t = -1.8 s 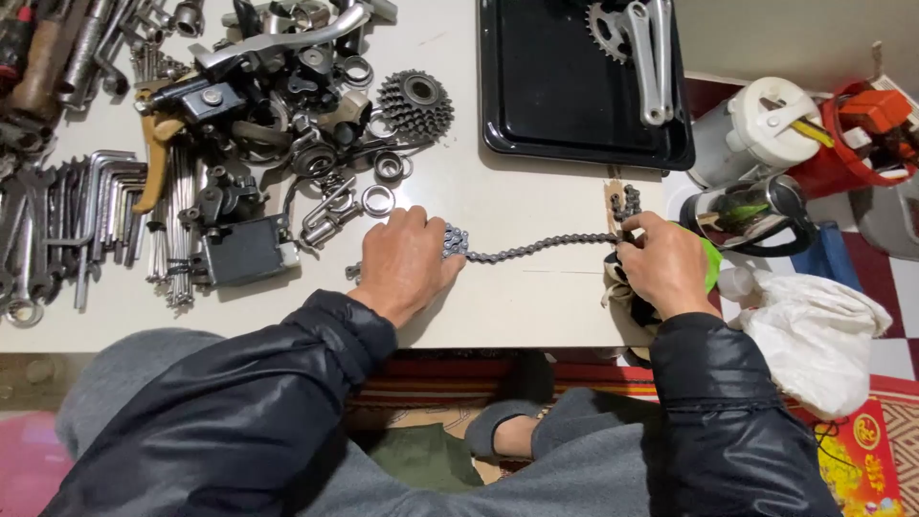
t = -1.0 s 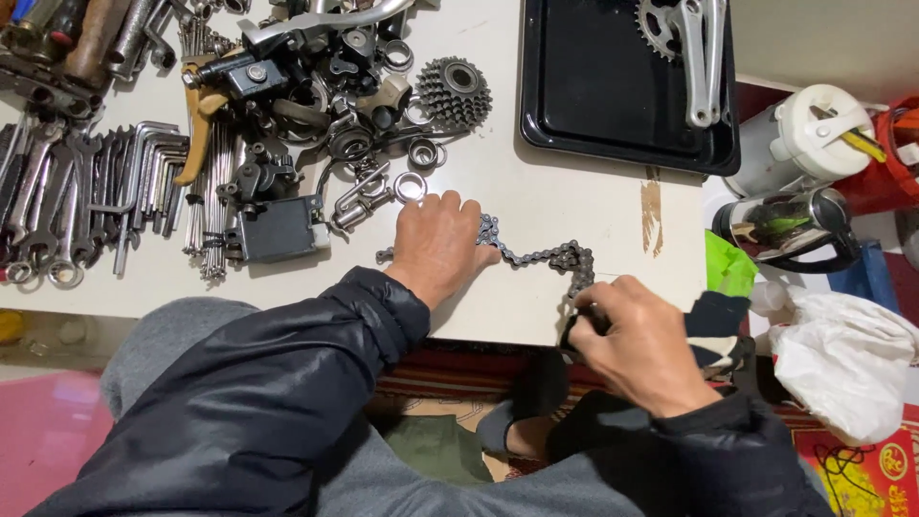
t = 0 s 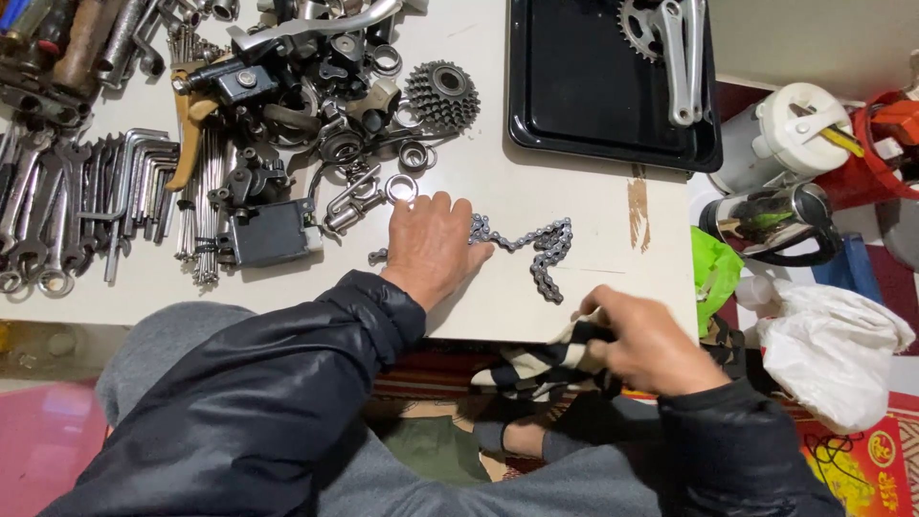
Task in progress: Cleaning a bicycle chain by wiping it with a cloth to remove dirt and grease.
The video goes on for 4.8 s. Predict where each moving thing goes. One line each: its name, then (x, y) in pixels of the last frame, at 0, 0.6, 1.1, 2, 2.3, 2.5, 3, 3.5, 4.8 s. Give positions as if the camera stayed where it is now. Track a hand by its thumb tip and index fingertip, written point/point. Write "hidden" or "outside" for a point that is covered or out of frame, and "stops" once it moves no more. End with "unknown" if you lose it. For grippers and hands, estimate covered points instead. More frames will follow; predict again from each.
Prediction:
metal bicycle chain: (514, 244) (512, 245) (505, 246) (472, 249) (462, 255) (457, 259) (433, 265) (434, 265) (439, 257)
black and cream striped cloth: (557, 362) (609, 283) (637, 246) stops
left hand: (490, 243)/(455, 226) (470, 265)/(436, 247) (444, 276)/(431, 240) (467, 297)/(453, 290) (438, 319)/(431, 306) (415, 328)/(410, 315) (361, 324)/(355, 322) (410, 276)/(388, 257) (423, 319)/(416, 318)
right hand: (590, 353)/(585, 316) (647, 254)/(663, 222) (529, 293)/(550, 285) (508, 243)/(524, 235) (522, 229)/(537, 237) (506, 235)/(519, 245) (496, 263)/(474, 213) (485, 262)/(453, 224) (488, 266)/(475, 218)

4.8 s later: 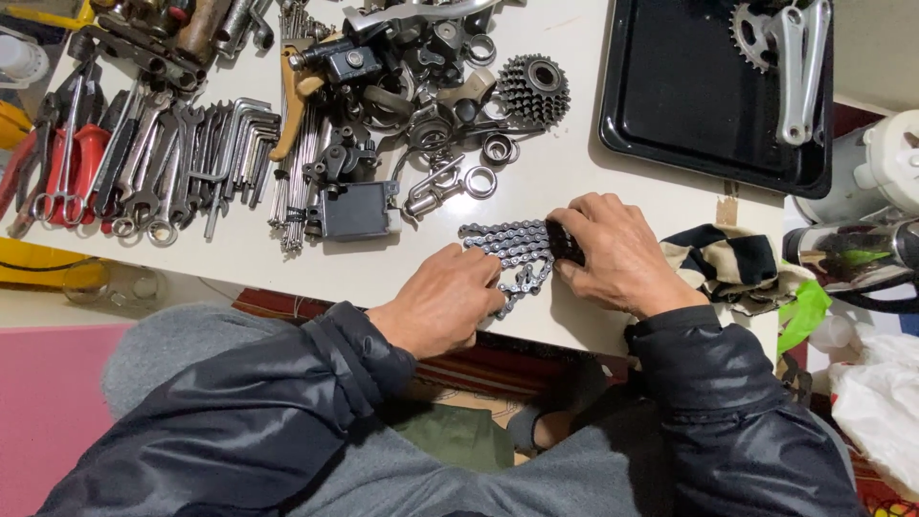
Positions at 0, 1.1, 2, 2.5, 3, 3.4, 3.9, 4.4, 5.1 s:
metal bicycle chain: (513, 251) (515, 251) (512, 254) (514, 248) (539, 235) (546, 236) (544, 237) (546, 238) (520, 240)
black and cream striped cloth: (724, 267) (724, 267) (724, 267) (724, 267) (724, 267) (683, 293) (676, 295) (662, 271) (579, 236)
left hand: (490, 311)/(482, 309) (506, 327)/(499, 304) (497, 284)/(477, 271) (456, 264)/(437, 263) (515, 259)/(507, 207) (519, 261)/(505, 219) (509, 272)/(506, 215) (517, 270)/(507, 220) (512, 270)/(505, 224)
right hand: (561, 267)/(553, 217) (564, 265)/(554, 218) (566, 264)/(557, 220) (579, 257)/(570, 212) (602, 254)/(610, 190) (670, 294)/(750, 224) (677, 297)/(700, 239) (671, 278)/(677, 222) (581, 246)/(568, 232)

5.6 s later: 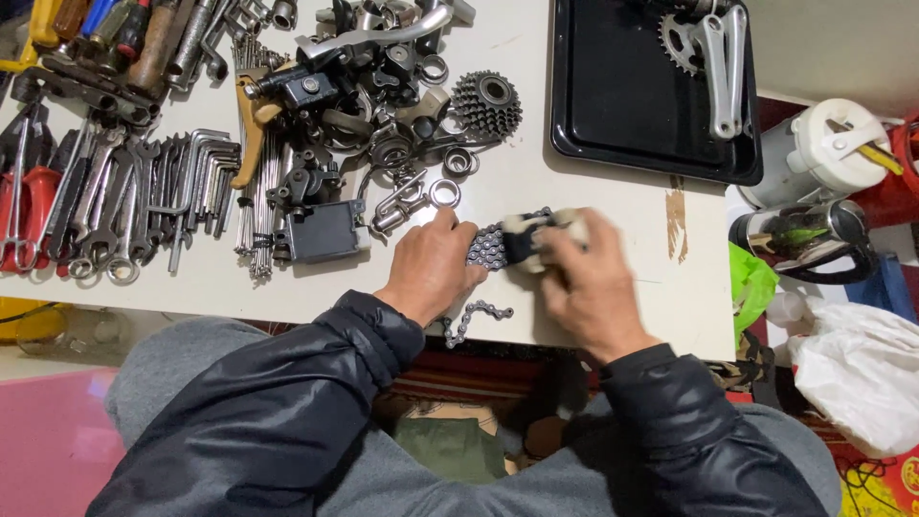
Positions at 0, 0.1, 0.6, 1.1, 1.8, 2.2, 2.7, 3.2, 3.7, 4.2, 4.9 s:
metal bicycle chain: (487, 250) (478, 252) (484, 250) (485, 249) (490, 253) (487, 249) (513, 238) (530, 243) (532, 237) (531, 242) (541, 233)
black and cream striped cloth: (540, 240) (520, 240) (532, 234) (531, 232) (517, 265) (518, 279) (588, 267) (556, 261) (551, 262) (546, 270) (563, 277)
left hand: (480, 277)/(469, 234) (481, 277)/(470, 234) (481, 278)/(472, 235) (480, 277)/(469, 235) (493, 274)/(478, 240) (488, 269)/(476, 241) (503, 271)/(481, 232) (532, 259)/(521, 226) (530, 258)/(525, 220) (531, 262)/(524, 226) (539, 252)/(539, 223)
right hand: (551, 263)/(540, 238) (534, 266)/(522, 248) (540, 254)/(531, 244) (538, 246)/(535, 232) (523, 228)/(523, 218) (519, 253)/(514, 248) (609, 230)/(610, 206) (567, 229)/(565, 223) (566, 212)/(564, 203) (564, 219)/(561, 215) (581, 262)/(578, 239)

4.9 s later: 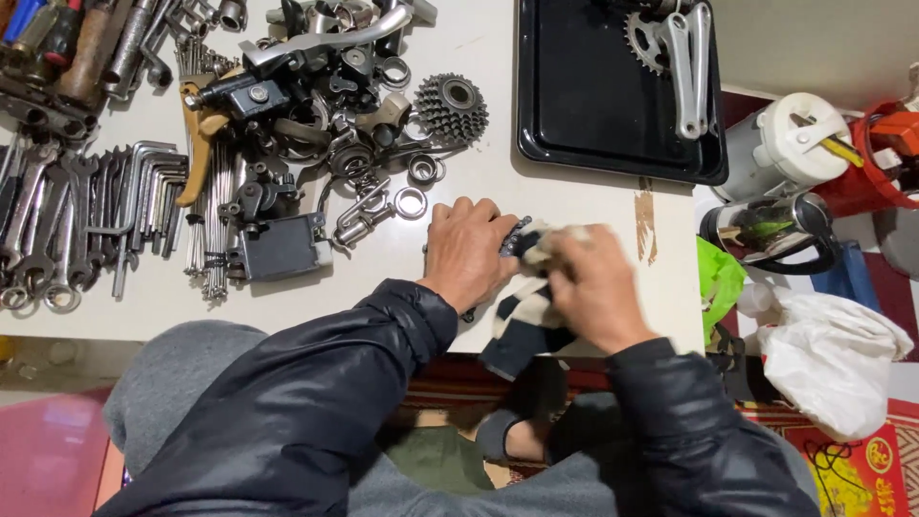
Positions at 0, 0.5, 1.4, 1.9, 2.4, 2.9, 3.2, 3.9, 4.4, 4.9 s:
metal bicycle chain: (513, 240) (512, 239) (510, 238) (518, 242) (488, 248) (488, 253) (488, 249) (464, 254) (468, 252) (438, 254)
black and cream striped cloth: (534, 287) (526, 293) (514, 296) (561, 284) (502, 289) (504, 282) (510, 282) (491, 280) (494, 282) (465, 290)
left hand: (512, 259)/(510, 229) (509, 257)/(513, 227) (510, 259)/(512, 230) (522, 267)/(511, 226) (482, 264)/(484, 234) (492, 272)/(487, 236) (494, 274)/(485, 228) (464, 272)/(460, 237) (468, 274)/(458, 230) (436, 271)/(433, 231)
right hand: (554, 269)/(550, 246) (538, 261)/(533, 250) (540, 258)/(536, 253) (584, 245)/(584, 218) (503, 257)/(493, 255) (521, 240)/(517, 234) (532, 244)/(526, 232) (505, 226)/(500, 224) (507, 230)/(502, 216) (461, 257)/(456, 263)

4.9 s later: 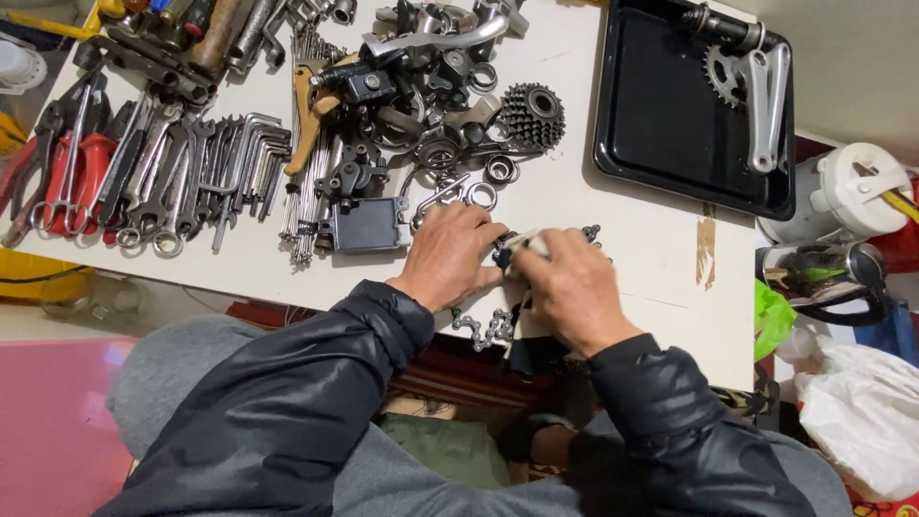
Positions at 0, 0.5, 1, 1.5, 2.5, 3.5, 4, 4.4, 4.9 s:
metal bicycle chain: (503, 254) (483, 327) (545, 254) (551, 253) (552, 260) stops
black and cream striped cloth: (528, 292) (520, 287) (644, 298) (666, 273) (702, 292) stops
left hand: (499, 271)/(501, 232) (504, 277)/(501, 232) (534, 284)/(526, 231) (530, 267)/(522, 228) (527, 279)/(539, 234) (524, 279)/(536, 237) (539, 307)/(536, 239) (530, 311)/(533, 240) (519, 293)/(535, 243)
right hand: (530, 259)/(523, 264) (538, 248)/(530, 244) (671, 281)/(664, 248) (620, 285)/(626, 272) (505, 343)/(507, 343) (664, 321)/(663, 309) (654, 290)/(650, 276) (603, 290)/(625, 267) (589, 284)/(602, 264)

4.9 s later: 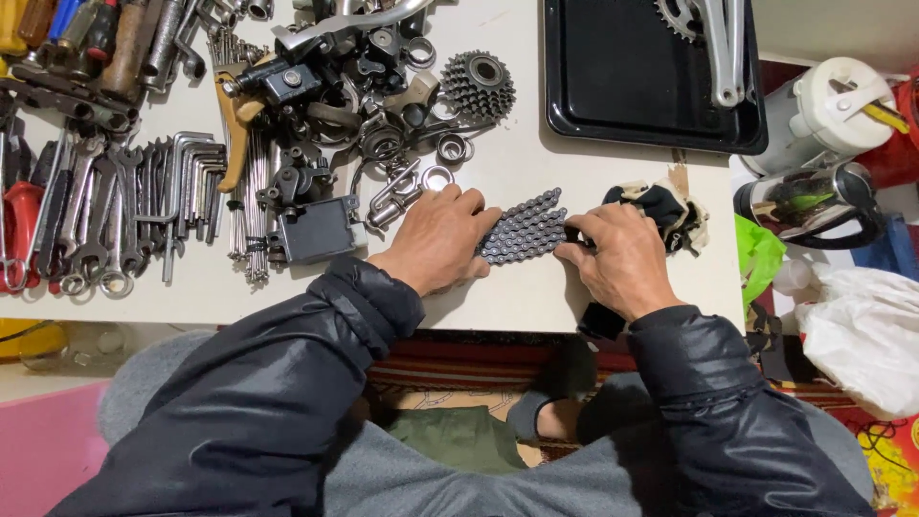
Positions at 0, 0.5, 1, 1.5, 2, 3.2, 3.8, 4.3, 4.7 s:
metal bicycle chain: (518, 231) (520, 227) (515, 227) (518, 226) (548, 202) (550, 198) (482, 234) (492, 236) (550, 212)
black and cream striped cloth: (653, 224) (620, 244) (646, 247) (776, 192) (530, 245) (510, 227) (519, 218) (537, 225) (523, 229)
left hand: (487, 269)/(495, 214) (483, 264)/(486, 204) (476, 265)/(471, 209) (483, 257)/(467, 221) (482, 256)/(485, 209) (476, 253)/(483, 212) (493, 257)/(482, 215) (498, 260)/(485, 215) (487, 256)/(488, 211)
right hand: (558, 248)/(568, 225) (615, 220)/(631, 196) (670, 240)/(673, 200) (827, 194)/(847, 161) (502, 267)/(506, 222) (511, 259)/(513, 221) (545, 246)/(538, 208) (563, 254)/(552, 222) (528, 263)/(511, 229)

